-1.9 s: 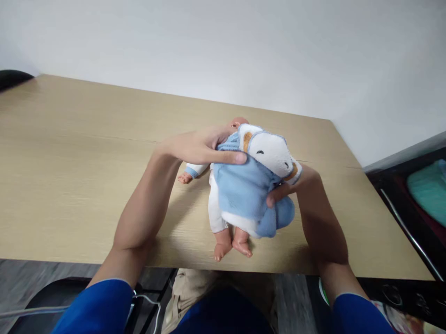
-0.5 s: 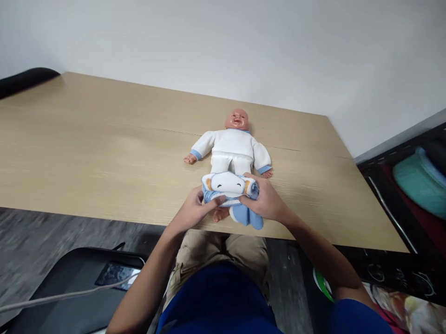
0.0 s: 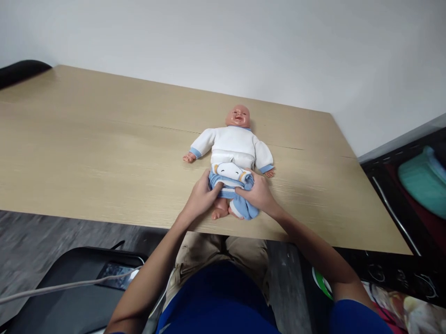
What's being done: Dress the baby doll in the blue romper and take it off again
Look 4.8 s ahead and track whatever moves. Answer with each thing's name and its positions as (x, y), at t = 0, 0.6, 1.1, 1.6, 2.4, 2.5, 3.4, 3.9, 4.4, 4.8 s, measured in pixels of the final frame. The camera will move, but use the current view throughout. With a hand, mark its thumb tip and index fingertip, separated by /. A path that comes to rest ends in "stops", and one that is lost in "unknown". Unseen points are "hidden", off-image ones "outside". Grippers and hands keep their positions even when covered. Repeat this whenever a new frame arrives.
light blue romper: (233, 187) (234, 180) (226, 200) (229, 195) (228, 190) (227, 191) (228, 181) (229, 178) (237, 174) (241, 173)
left hand: (222, 181)/(220, 171) (220, 181)/(220, 171) (214, 201)/(212, 190) (217, 193)/(216, 188) (216, 187)/(216, 180) (215, 189)/(214, 183) (212, 178)/(212, 174) (213, 173)/(213, 168) (229, 155)/(226, 156) (243, 159)/(237, 152)
right hand: (235, 188)/(238, 176) (238, 176)/(242, 172) (227, 202)/(229, 194) (230, 193)/(234, 187) (225, 188)/(230, 181) (225, 188)/(230, 182) (228, 184)/(226, 172) (235, 174)/(233, 171) (247, 164)/(246, 164) (259, 163)/(255, 158)

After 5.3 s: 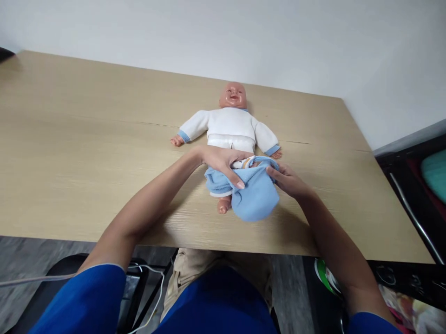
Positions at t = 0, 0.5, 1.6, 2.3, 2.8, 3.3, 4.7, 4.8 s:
light blue romper: (245, 186) (252, 178) (253, 182) (253, 171) (252, 168) (248, 191) (243, 181) (241, 181)
left hand: (242, 190)/(252, 175) (254, 173)/(264, 155) (247, 183)/(244, 176) (249, 176)/(242, 175) (259, 174)/(256, 170) (243, 192)/(251, 182) (236, 194)/(238, 173) (229, 190)/(231, 171)
right hand: (262, 169)/(251, 170) (268, 167)/(258, 162) (270, 190)/(257, 175) unknown

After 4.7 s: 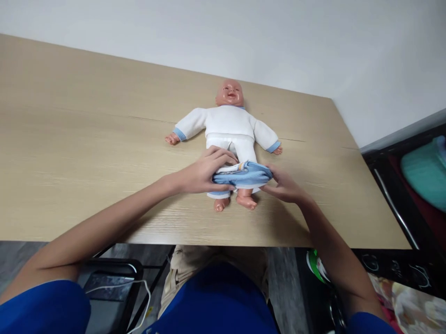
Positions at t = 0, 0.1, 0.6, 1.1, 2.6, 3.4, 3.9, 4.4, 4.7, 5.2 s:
light blue romper: (240, 177) (239, 177) (230, 166) (230, 170) (225, 162) (231, 157) (228, 157) (228, 162) (228, 161) (230, 158)
baby doll in white outfit: (230, 133) (230, 133) (230, 133) (230, 133) (228, 144) (232, 145) stops
left hand: (234, 189)/(236, 169) (227, 186)/(229, 167) (217, 153)/(213, 150) (211, 151)/(211, 155) (200, 155)/(201, 147) (210, 138)/(211, 146) (208, 133)/(212, 138) (204, 136)/(202, 140) (210, 132)/(206, 139) (208, 134)/(208, 140)
right hand: (256, 187)/(252, 172) (255, 187)/(253, 173) (250, 156)/(253, 156) (250, 156)/(246, 156) (247, 165)/(247, 147) (256, 144)/(245, 150) (256, 143)/(248, 143) (258, 148)/(255, 146) (256, 146)/(255, 146) (258, 143)/(252, 140)

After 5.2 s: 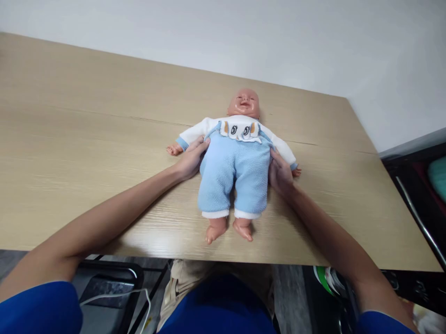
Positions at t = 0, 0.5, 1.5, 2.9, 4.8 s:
left hand: (213, 138)/(213, 143) (213, 135)/(213, 139) (204, 128)/(204, 135) (193, 140)/(196, 136) unknown
right hand: (268, 147)/(260, 144) (268, 146)/(262, 143) (247, 113)/(253, 119) (213, 127)/(204, 120) (225, 118)/(233, 123)

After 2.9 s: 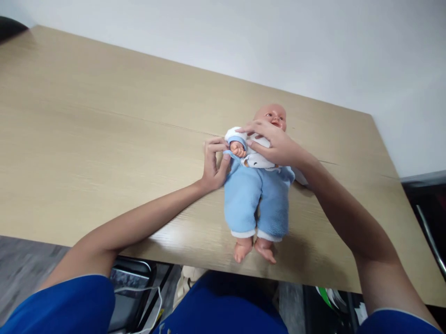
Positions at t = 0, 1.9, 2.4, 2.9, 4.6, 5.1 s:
right hand: (245, 145)/(236, 137) (257, 138)/(260, 139) (270, 148)/(279, 156) (303, 189)/(311, 174) (301, 155)/(295, 162) unknown

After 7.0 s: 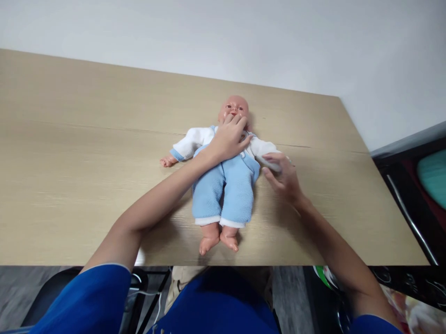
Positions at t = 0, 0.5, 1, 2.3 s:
left hand: (250, 137)/(251, 133) (256, 158)/(253, 157) (238, 144)/(234, 140) (263, 162)/(271, 143)
right hand: (264, 168)/(264, 159) (259, 152)/(261, 160) (254, 158)/(256, 162) (280, 165)/(289, 153)

